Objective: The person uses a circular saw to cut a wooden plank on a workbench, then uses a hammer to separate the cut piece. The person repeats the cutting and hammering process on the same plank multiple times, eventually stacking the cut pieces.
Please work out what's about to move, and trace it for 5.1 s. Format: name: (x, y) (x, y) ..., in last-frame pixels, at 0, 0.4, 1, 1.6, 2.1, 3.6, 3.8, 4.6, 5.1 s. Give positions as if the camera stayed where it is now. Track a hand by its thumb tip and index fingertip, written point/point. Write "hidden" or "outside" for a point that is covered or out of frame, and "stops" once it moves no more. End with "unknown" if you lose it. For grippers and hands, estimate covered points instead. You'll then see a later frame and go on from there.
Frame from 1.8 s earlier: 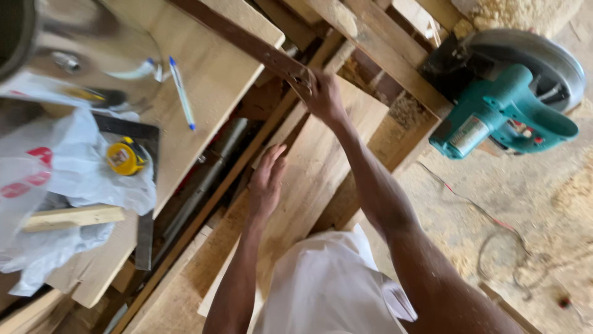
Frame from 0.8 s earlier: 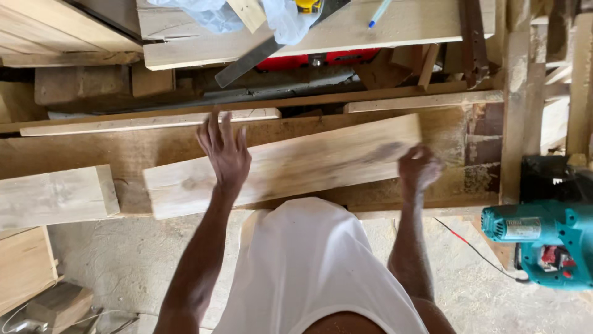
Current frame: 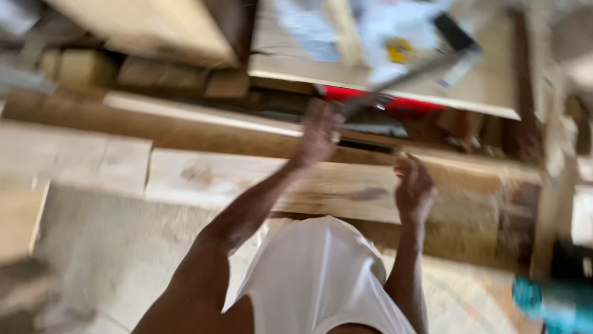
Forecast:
pale plank with a knot and dark streak: (278, 184) (278, 184) (266, 185) (273, 189) (283, 190) (300, 218) (275, 225) (262, 214) (263, 211)
black metal try square: (422, 71) (450, 167) (412, 226) (408, 212) (416, 200) (425, 205) (404, 192) (386, 191) (377, 193)
left hand: (332, 123)/(338, 111) (374, 220)/(379, 196) (346, 179)/(344, 162) (305, 174)/(300, 162) (311, 172)/(306, 162) (169, 226)/(149, 222) (154, 238)/(142, 245) (359, 169)/(359, 161) (353, 168)/(352, 167)
right hand: (410, 165)/(404, 157) (431, 149)/(415, 144) (416, 226)/(405, 232) (411, 210)/(402, 214) (416, 201)/(409, 212) (428, 208)/(426, 221) (406, 193)/(406, 205) (391, 191)/(389, 202) (381, 194)/(379, 202)

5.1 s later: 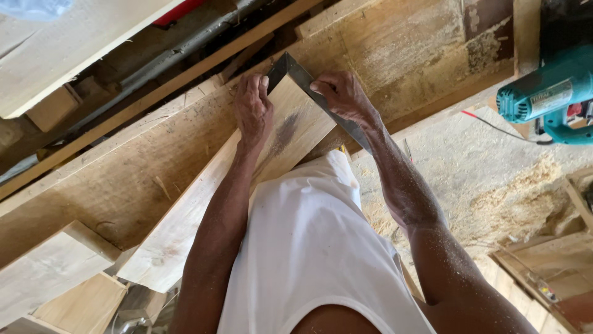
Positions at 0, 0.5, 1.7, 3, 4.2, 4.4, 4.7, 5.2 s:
pale plank with a knot and dark streak: (221, 184) (222, 181) (223, 182) (210, 176) (135, 254) (96, 270) (44, 288) (11, 292)
black metal try square: (310, 85) (308, 84) outside outside hidden hidden hidden hidden
left hand: (264, 79)/(262, 78) (263, 80)/(264, 80) (169, 204)/(153, 205) (127, 262)/(149, 250) (53, 323)/(60, 313) outside outside outside
right hand: (315, 83)/(319, 92) (313, 83)/(317, 94) outside (288, 45)/(309, 47) (212, 148)/(231, 160) (186, 158)/(205, 174) (128, 188)/(151, 203) (97, 232)/(114, 234)

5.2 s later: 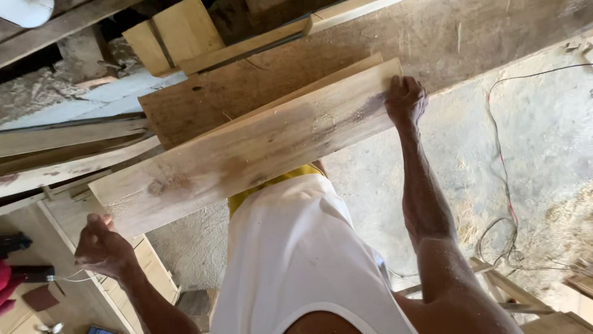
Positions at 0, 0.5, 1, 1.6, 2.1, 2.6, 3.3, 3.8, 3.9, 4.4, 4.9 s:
pale plank with a knot and dark streak: (255, 150) (252, 150) (254, 147) (254, 147) (225, 127) (227, 117) (222, 117) (218, 118) (215, 116) (210, 90) (210, 90)
left hand: (92, 218)/(98, 220) (101, 219)/(113, 224) (98, 231)/(107, 222) (100, 230)/(102, 208) (59, 200)/(67, 176) (71, 145)/(84, 129) (64, 138)/(77, 126) (43, 161)/(57, 150) (38, 166)/(51, 155) (87, 125)/(94, 120) (312, 207)/(308, 207)
right hand: (397, 73)/(396, 89) (403, 88)/(394, 113) (404, 86)/(393, 111) (412, 90)/(398, 113) (389, 69)/(374, 87) (377, 73)/(363, 88) (369, 69)/(357, 86) (369, 69)/(359, 86) (369, 64)/(360, 80) (373, 121)/(359, 116) (330, 243)/(328, 246)

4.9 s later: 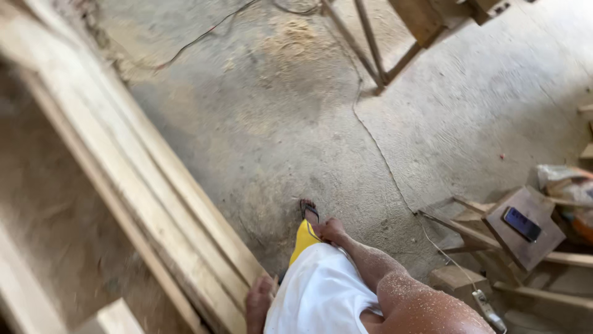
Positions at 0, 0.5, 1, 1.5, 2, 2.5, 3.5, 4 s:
left hand: (270, 271)/(273, 270) (320, 206)/(318, 210) (327, 151)/(325, 155) (325, 84)/(323, 93) (320, 27)/(315, 37) outside outside outside
right hand: (310, 228)/(316, 226) (359, 156)/(357, 164) (362, 131)/(357, 140) (360, 46)/(353, 53) outside outside outside outside

